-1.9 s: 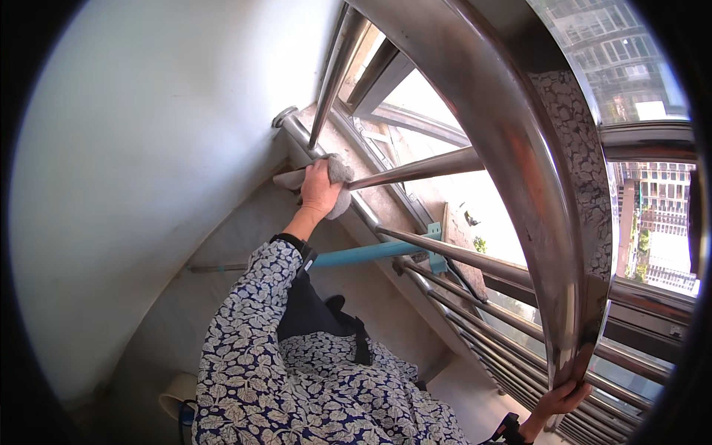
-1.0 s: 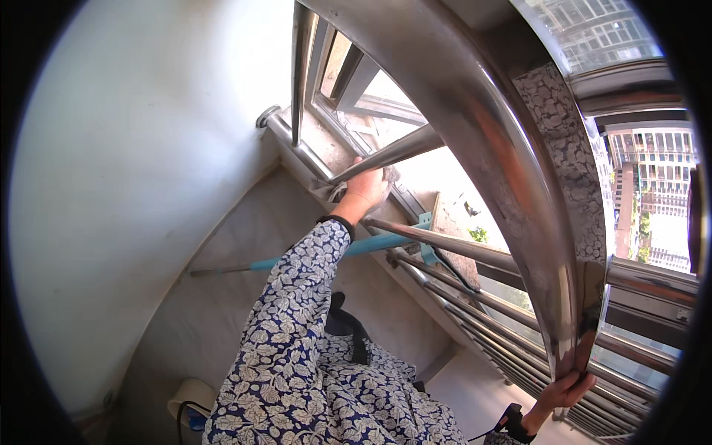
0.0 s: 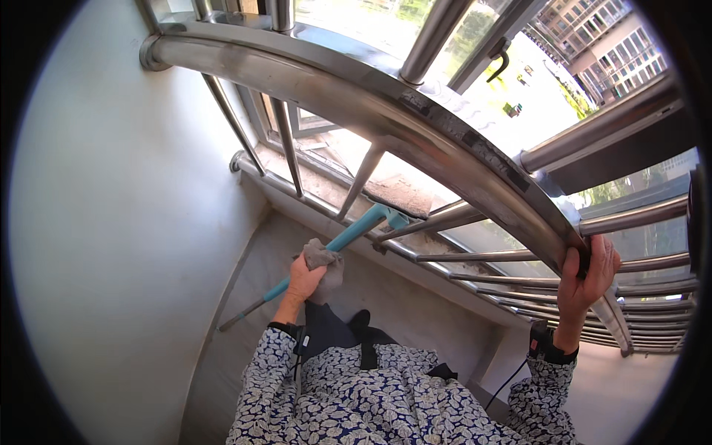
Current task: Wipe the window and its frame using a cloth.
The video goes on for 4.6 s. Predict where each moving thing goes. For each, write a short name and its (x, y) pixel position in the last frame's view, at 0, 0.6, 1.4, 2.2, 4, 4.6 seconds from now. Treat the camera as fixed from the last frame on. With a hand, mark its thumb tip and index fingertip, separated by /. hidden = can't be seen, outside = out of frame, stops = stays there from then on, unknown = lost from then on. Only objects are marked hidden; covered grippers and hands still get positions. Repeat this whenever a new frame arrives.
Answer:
gray cleaning cloth: (324, 267) (313, 210) (234, 172) (132, 78) (183, 27) (199, 88)
left hand: (325, 260)/(319, 245) (321, 218)/(317, 204) (250, 179)/(216, 157) (140, 55)/(141, 50) (249, 15)/(245, 1) (224, 79)/(198, 41)
right hand: (574, 238)/(592, 218) (569, 254)/(592, 231) (566, 247)/(590, 226) (562, 252)/(588, 231) stops

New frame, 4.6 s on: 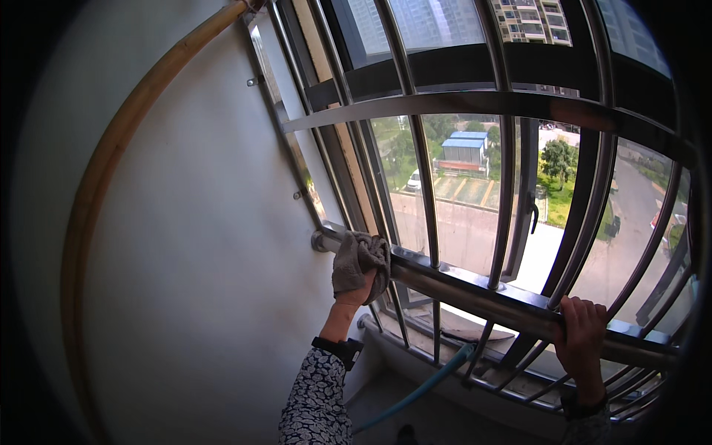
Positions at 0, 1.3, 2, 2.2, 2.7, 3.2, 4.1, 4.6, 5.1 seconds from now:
gray cleaning cloth: (360, 260) (308, 144) (309, 132) (335, 189) (343, 231) (428, 276) (499, 320) (389, 252) (497, 304)
left hand: (373, 259)/(361, 237) (307, 113)/(299, 104) (300, 118)/(296, 112) (337, 178)/(321, 165) (342, 224)/(333, 221) (441, 288)/(428, 272) (478, 299)/(482, 290) (402, 254)/(393, 242) (510, 324)/(505, 293)
right hand: (560, 323)/(570, 301) (558, 328)/(571, 306) (560, 320)/(568, 299) (562, 326)/(571, 303) (559, 326)/(567, 297) (541, 279)/(539, 253) (563, 397)/(583, 370) (496, 415)/(501, 403) (491, 421)/(494, 414)

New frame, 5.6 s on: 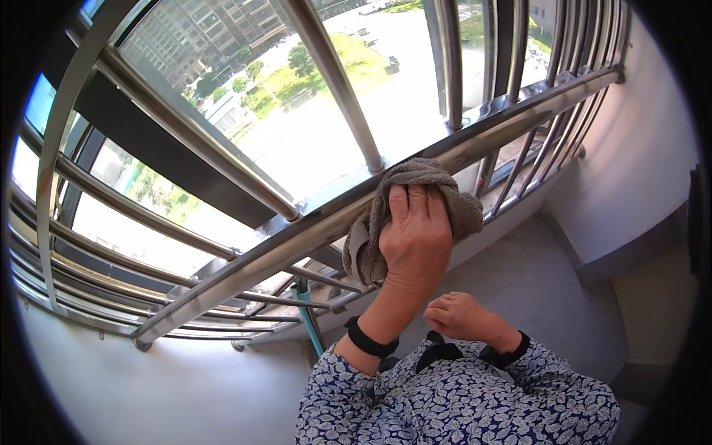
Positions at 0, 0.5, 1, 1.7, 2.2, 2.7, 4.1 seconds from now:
gray cleaning cloth: (409, 209) (513, 149) (455, 195) (559, 152) (572, 112) (609, 88) (608, 115)
left hand: (442, 222)/(425, 181) (539, 148)/(536, 127) (479, 200)/(472, 181) (404, 189)/(416, 171) (370, 176)/(370, 161) (395, 177)/(386, 163) (247, 317)/(212, 314)
right hand: (433, 321)/(432, 316) (473, 321)/(474, 318) (492, 302)/(510, 273) (537, 180)/(561, 158) (562, 109)/(575, 107) (601, 85)/(610, 88) (605, 101)/(616, 104)

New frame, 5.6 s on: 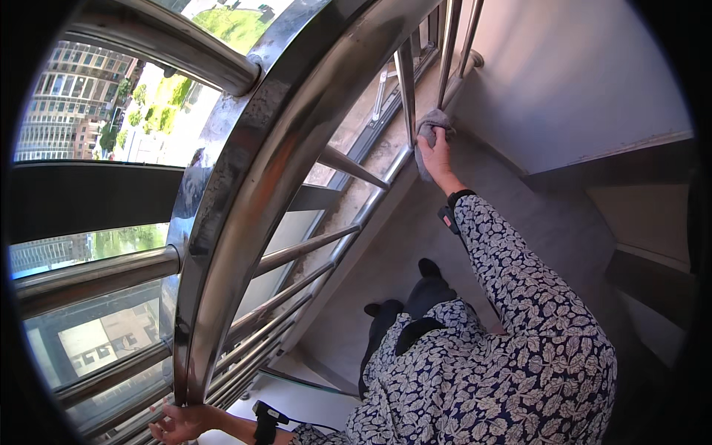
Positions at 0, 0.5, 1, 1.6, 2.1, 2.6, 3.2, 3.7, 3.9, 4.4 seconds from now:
gray cleaning cloth: (432, 133) (411, 184) (418, 194) (385, 227) (377, 210) (393, 214) (347, 203) (365, 196) (363, 207) (343, 215)
left hand: (158, 407)/(151, 425) (138, 341)/(122, 360) (142, 330)/(122, 349) (140, 315)/(114, 337) (142, 321)/(124, 346) (148, 318)/(126, 340) (163, 295)/(136, 323) (166, 285)/(134, 313) (182, 261)/(148, 279) (179, 209)/(142, 215)
right hand: (420, 136)/(431, 129) (417, 181)/(415, 168) (419, 182)/(414, 178) (404, 211)/(402, 196) (390, 188)/(386, 184) (388, 218)/(393, 208) (336, 217)/(365, 170) (359, 207)/(373, 190) (365, 210)/(377, 194) (358, 228)/(346, 209)

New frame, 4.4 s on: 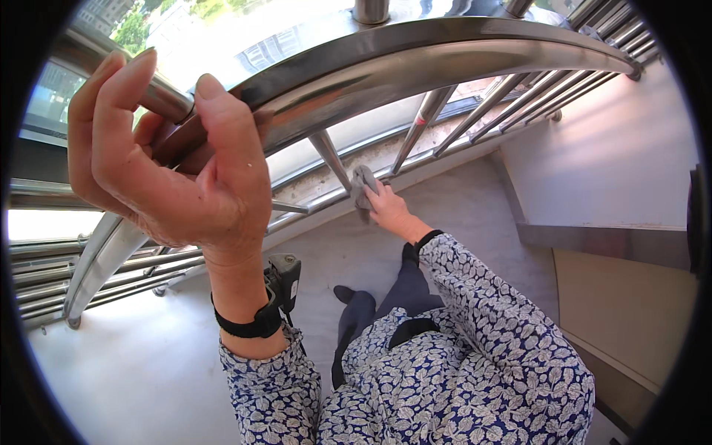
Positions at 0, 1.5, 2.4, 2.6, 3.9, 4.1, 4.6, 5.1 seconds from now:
gray cleaning cloth: (363, 189) (417, 171) (370, 195) (372, 197) (350, 210) (358, 214) (297, 216) (332, 212)
left hand: (204, 74)/(152, 51) (300, 58)/(301, 23) (217, 119)/(212, 99) (231, 106)/(230, 85) (311, 332)/(309, 328) (318, 352)/(316, 349) (327, 337)/(326, 332) (335, 344)/(335, 342)
right hand: (374, 208)/(367, 184) (425, 167)/(414, 158) (376, 197)/(367, 176) (373, 191)/(362, 186) (349, 205)/(346, 195) (364, 218)/(358, 202) (311, 220)/(302, 193) (343, 224)/(338, 208)

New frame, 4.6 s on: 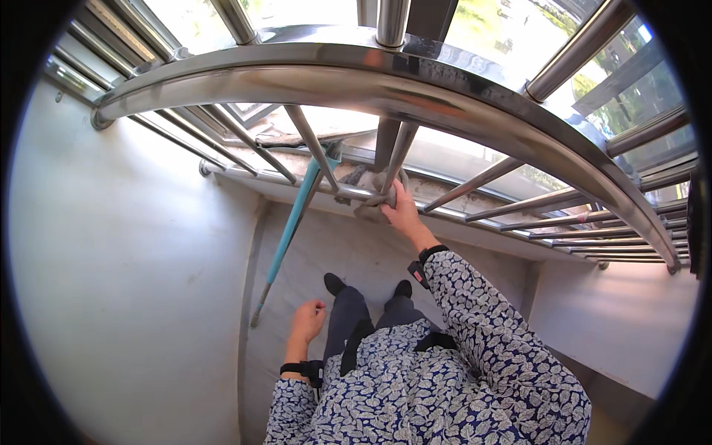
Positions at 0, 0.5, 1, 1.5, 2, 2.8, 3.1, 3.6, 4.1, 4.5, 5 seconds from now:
gray cleaning cloth: (376, 194) (402, 212) (313, 256) (280, 238) (320, 220) (359, 224) (352, 210) (348, 244) (284, 218) (288, 224) (268, 212)
left hand: (322, 312)/(321, 307) (319, 322)/(318, 320) (299, 268)/(320, 262) (259, 231)/(267, 224) (314, 207)/(315, 201) (367, 220)/(360, 211) (373, 216)/(374, 208) (347, 250)/(348, 237) (262, 204)/(257, 195) (280, 210)/(278, 198) (267, 195)/(267, 181)
right hand: (385, 206)/(394, 179) (406, 227)/(410, 212) (327, 272)/(324, 242) (482, 201)/(507, 139) (482, 97)/(483, 34) (457, 98)/(444, 25) (442, 119)/(399, 36) (423, 113)/(384, 41) (410, 116)/(369, 46) (403, 126)/(374, 54) (444, 132)/(434, 58)

